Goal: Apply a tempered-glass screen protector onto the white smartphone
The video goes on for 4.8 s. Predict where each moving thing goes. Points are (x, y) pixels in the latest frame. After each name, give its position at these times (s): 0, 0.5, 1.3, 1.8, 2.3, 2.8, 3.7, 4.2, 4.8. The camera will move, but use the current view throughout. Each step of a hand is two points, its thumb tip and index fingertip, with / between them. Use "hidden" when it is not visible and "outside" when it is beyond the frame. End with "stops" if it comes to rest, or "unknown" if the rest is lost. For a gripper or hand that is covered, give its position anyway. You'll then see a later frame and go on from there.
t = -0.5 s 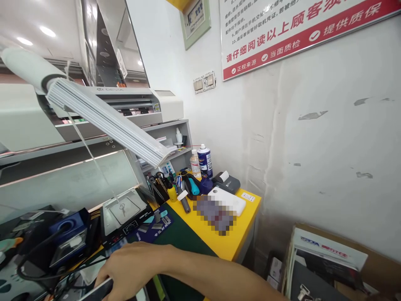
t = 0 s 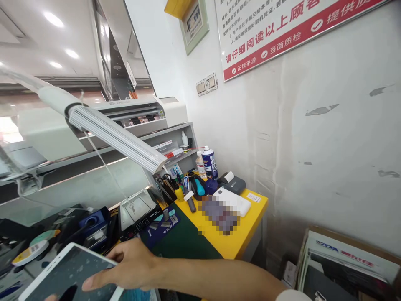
white smartphone: (70, 280) outside outside outside outside outside outside (102, 285) (98, 248)
right hand: outside/(97, 277) outside outside outside/(82, 258) (93, 291)/(90, 257) (95, 280)/(106, 256) (100, 243)/(110, 263) (103, 246)/(120, 237) (95, 254)/(107, 242)

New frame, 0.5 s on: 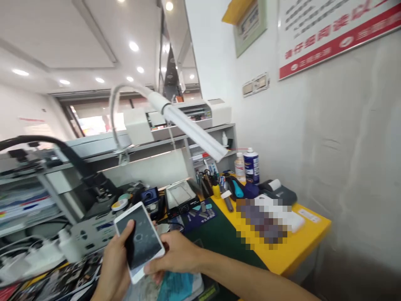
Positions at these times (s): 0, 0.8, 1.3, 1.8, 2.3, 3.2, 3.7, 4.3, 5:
white smartphone: (139, 241) (136, 253) (140, 256) (147, 258) (150, 258) (151, 258) (161, 243) (161, 214) (163, 213)
left hand: (142, 222)/(142, 216) (138, 227)/(148, 225) (141, 229)/(147, 222) (152, 230)/(158, 223) (154, 232)/(161, 226) (157, 232)/(162, 229) (164, 232)/(168, 234) (162, 235)/(161, 228) (157, 234)/(165, 232)
right hand: (138, 284)/(149, 262) (142, 285)/(146, 285) (150, 267)/(150, 217) (159, 244)/(155, 219) (160, 236)/(164, 223) (164, 210)/(167, 228) (165, 213)/(173, 211) (162, 216)/(166, 212) (163, 220)/(165, 216)

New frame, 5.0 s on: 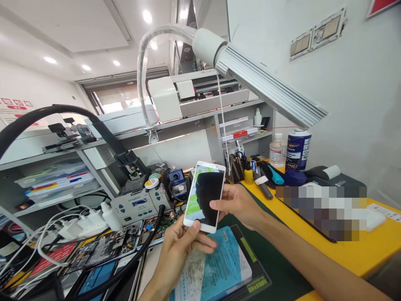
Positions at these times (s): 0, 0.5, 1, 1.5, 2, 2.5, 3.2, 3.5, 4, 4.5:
white smartphone: (205, 196) (208, 204) (201, 239) (194, 234) (176, 224) (177, 226) (178, 228) (170, 224) stops
left hand: (203, 220)/(207, 217) (203, 234)/(215, 233) (184, 214)/(188, 229) (195, 215)/(199, 213) (176, 207)/(182, 202) (180, 210)/(182, 202) (178, 210)/(181, 203) (172, 209)/(178, 203) (167, 207)/(179, 203) (163, 208)/(177, 202)
right hand: (210, 205)/(207, 200) (214, 211)/(208, 205) (210, 245)/(206, 238) (201, 241)/(198, 236) (195, 227)/(187, 223) (197, 225)/(189, 221) (195, 231)/(191, 218) (197, 245)/(186, 216) (191, 244)/(185, 225) (192, 243)/(194, 235)

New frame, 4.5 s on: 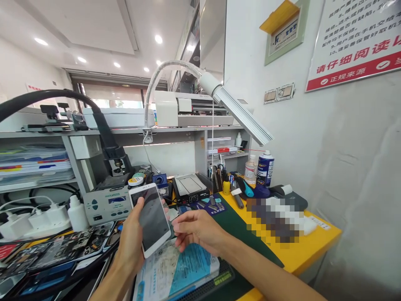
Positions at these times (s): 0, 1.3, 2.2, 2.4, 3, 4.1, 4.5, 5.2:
left hand: (148, 200)/(162, 198) (129, 203)/(150, 194) (132, 203)/(153, 193) (132, 203)/(151, 192) (129, 203)/(151, 194) (129, 202)/(150, 193) (132, 203)/(151, 195) (133, 203)/(153, 194)
right hand: (173, 229)/(174, 227) (216, 182)/(216, 179) (219, 185)/(216, 177) (218, 178)/(218, 178) (220, 187)/(220, 187) (211, 190)/(214, 188) (210, 192)/(214, 189) (207, 189)/(209, 188)

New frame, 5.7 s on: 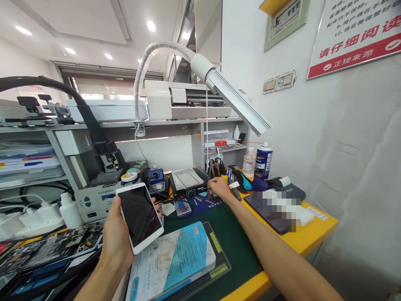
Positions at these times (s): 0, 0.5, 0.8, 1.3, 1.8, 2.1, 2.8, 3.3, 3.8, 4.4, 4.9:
white smartphone: (140, 217) (143, 219) (143, 218) (144, 219) (144, 218) (140, 215) (160, 240) (158, 245) (163, 253) (167, 256) (167, 256)
left hand: (125, 199)/(147, 191) (129, 200)/(150, 195) (129, 199)/(150, 194) (129, 199)/(150, 194) (128, 199)/(149, 194) (124, 198)/(147, 190) (108, 236)/(129, 213) (112, 246)/(131, 233) (119, 240)/(128, 241) (127, 235)/(129, 243) (132, 227)/(129, 222)
right hand: (206, 184)/(207, 184) (206, 182)/(210, 181) (206, 183)/(210, 181) (206, 184)/(209, 182) (208, 181)/(212, 181) (213, 173)/(213, 176) (210, 176)/(209, 180) (207, 178)/(208, 183) (205, 183)/(204, 188) (194, 190)/(191, 190) (200, 175)/(196, 176)

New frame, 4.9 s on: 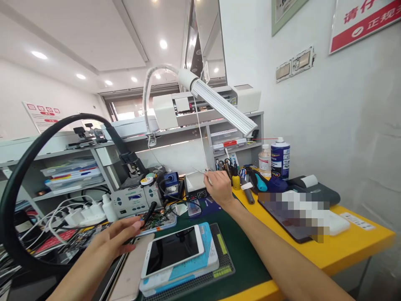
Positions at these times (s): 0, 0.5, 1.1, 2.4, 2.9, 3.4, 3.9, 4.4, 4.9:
black-edged glass screen protector: (197, 175) (157, 197) (153, 188) (159, 194) (160, 196) (162, 195) (162, 196) (157, 198) (158, 198)
left hand: (141, 221)/(142, 217) (150, 198)/(155, 197) (149, 193)/(153, 192) (150, 199)/(156, 198) (152, 199)/(158, 197) (156, 201)/(162, 197) (158, 204)/(164, 203) (158, 218)/(164, 210) (148, 214)/(161, 204)
right hand: (205, 176)/(203, 177) (174, 218)/(164, 222) (185, 196)/(180, 195) (180, 199)/(179, 197) (176, 210)/(175, 194) (168, 221)/(174, 189) (169, 220)/(173, 189) (165, 228)/(167, 193) (164, 226)/(168, 193)

